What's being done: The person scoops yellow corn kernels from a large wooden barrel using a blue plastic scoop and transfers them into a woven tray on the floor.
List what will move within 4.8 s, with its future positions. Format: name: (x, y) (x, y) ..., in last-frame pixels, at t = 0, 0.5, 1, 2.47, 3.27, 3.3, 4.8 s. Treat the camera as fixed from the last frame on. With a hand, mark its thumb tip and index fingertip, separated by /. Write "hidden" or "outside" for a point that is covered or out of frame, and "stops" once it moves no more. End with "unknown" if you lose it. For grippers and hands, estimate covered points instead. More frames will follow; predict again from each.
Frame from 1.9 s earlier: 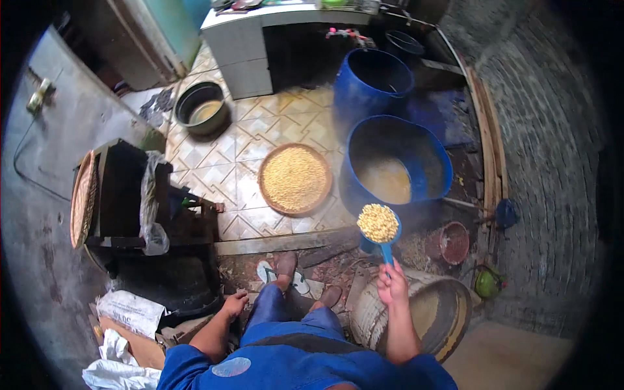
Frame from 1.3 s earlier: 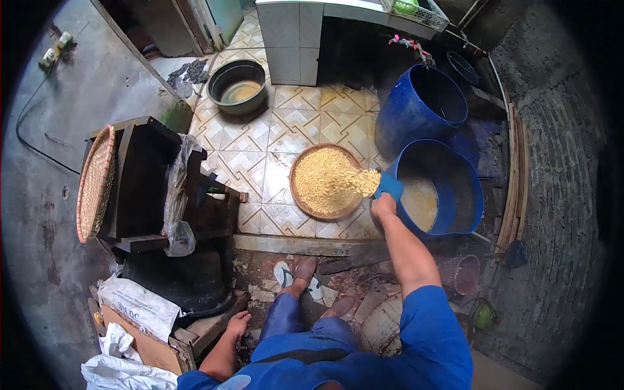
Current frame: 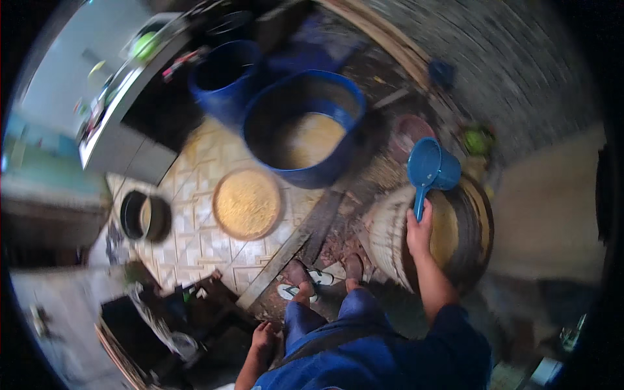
blue plastic scoop: (432, 168) (430, 258) (391, 263) (447, 224) (269, 201) (265, 199) (378, 161)
left hand: (270, 324)/(271, 321) (279, 306)/(275, 301) (276, 318)/(277, 310) (296, 307)/(292, 302) (285, 342)/(285, 340) (285, 343)/(285, 341) (272, 328)/(273, 325)
right hand: (409, 213)/(417, 201) (415, 266)/(416, 265) (371, 259)/(371, 261) (451, 261)/(451, 253) (285, 209)/(286, 210) (281, 207)/(282, 205) (374, 218)/(380, 203)

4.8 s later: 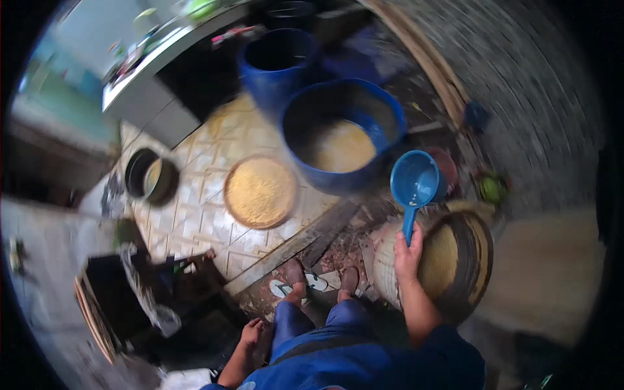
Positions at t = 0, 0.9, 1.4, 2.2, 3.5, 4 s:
blue plastic scoop: (415, 182) (423, 275) (406, 237) (429, 252) (292, 192) (270, 152)
left hand: (262, 322)/(263, 320) (280, 312)/(276, 306) (285, 319)/(277, 317) (272, 314)/(273, 308) (271, 337)/(270, 335) (267, 337)/(267, 335)
right hand: (400, 233)/(407, 221) (413, 263)/(410, 263) (395, 247)/(397, 243) (427, 279)/(426, 276) (307, 206)/(309, 206) (277, 175)/(281, 172)

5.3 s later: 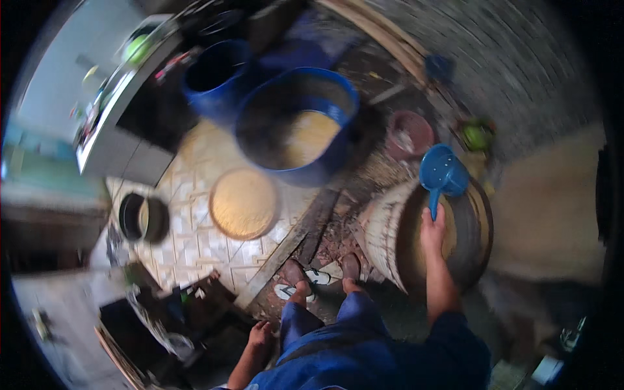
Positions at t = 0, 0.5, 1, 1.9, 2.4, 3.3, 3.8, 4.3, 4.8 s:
blue plastic scoop: (443, 173) (431, 258) (391, 261) (409, 217) (440, 223) (255, 198) (224, 167) (221, 151) (395, 159)
left hand: (269, 323)/(270, 321) (276, 305)/(272, 301) (281, 311)/(275, 309) (282, 314)/(280, 312) (287, 313)/(284, 309) (281, 343)/(281, 340) (275, 339)/(275, 337) (276, 338)/(277, 335) (265, 325)/(268, 323)
right hand: (424, 211)/(429, 204) (416, 269)/(416, 270) (370, 260)/(369, 262) (410, 240)/(409, 239) (443, 260)/(442, 252) (271, 204)/(273, 202) (242, 188)/(244, 185) (251, 190)/(240, 177) (380, 215)/(389, 201)

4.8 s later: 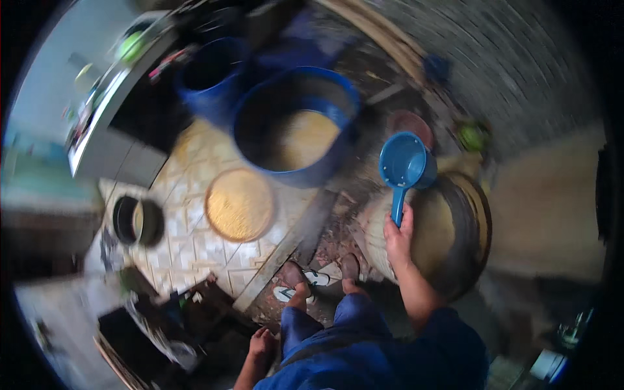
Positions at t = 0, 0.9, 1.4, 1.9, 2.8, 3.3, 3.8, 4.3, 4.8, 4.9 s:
blue plastic scoop: (406, 164) (422, 233) (402, 221) (436, 229) (269, 202) (231, 171) (215, 164) (286, 122) (300, 152) (298, 156)
left hand: (270, 328)/(272, 325) (287, 322)/(281, 317) (287, 321)/(282, 317) (289, 316)/(285, 311) (288, 341)/(287, 339) (283, 344)/(283, 341) (283, 342)/(284, 339) (282, 343)/(282, 341) stops
right hand: (390, 219)/(400, 205) (408, 230)/(410, 230) (398, 228)/(398, 228) (439, 260)/(439, 255) (289, 214)/(290, 211) (249, 194)/(250, 189) (250, 192)/(241, 180) (295, 157)/(294, 143) (312, 167)/(317, 165) (314, 168)/(318, 165)

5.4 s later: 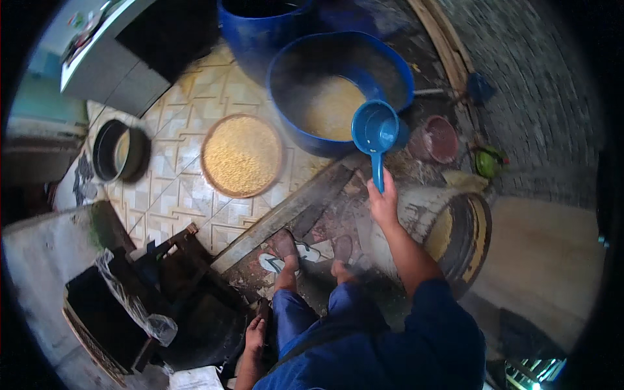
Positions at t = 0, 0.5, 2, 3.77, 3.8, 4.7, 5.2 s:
blue plastic scoop: (377, 131) (432, 242) hidden hidden hidden hidden hidden
left hand: (262, 321)/(261, 316) (264, 304)/(262, 299) (266, 286)/(267, 283) (282, 276)/(281, 271) (282, 276)/(282, 271) (278, 270)/(275, 265) (278, 277)/(278, 272)
right hand: (374, 184)/(380, 169) (429, 250)/(425, 250) unknown

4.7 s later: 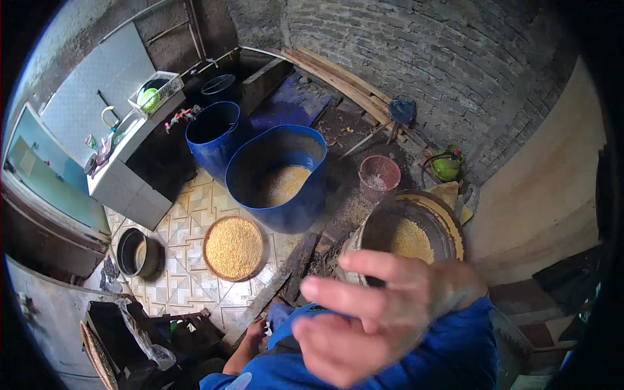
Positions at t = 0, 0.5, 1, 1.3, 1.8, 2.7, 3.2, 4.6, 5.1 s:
left hand: (265, 318)/(265, 317) (264, 322)/(266, 320) (274, 323)/(274, 322) (279, 322)/(277, 321) (283, 330)/(282, 331) (281, 331)/(281, 333) (269, 332)/(272, 332) (281, 335)/(283, 335) (284, 333)/(285, 334)
right hand: (332, 326)/(326, 337) (409, 250)/(423, 239) (437, 290)/(442, 295) (430, 270)/(432, 279) (423, 266)/(434, 266) (418, 267)/(432, 265) (408, 269)/(423, 266) (415, 269)/(430, 267) (418, 265)/(431, 263)

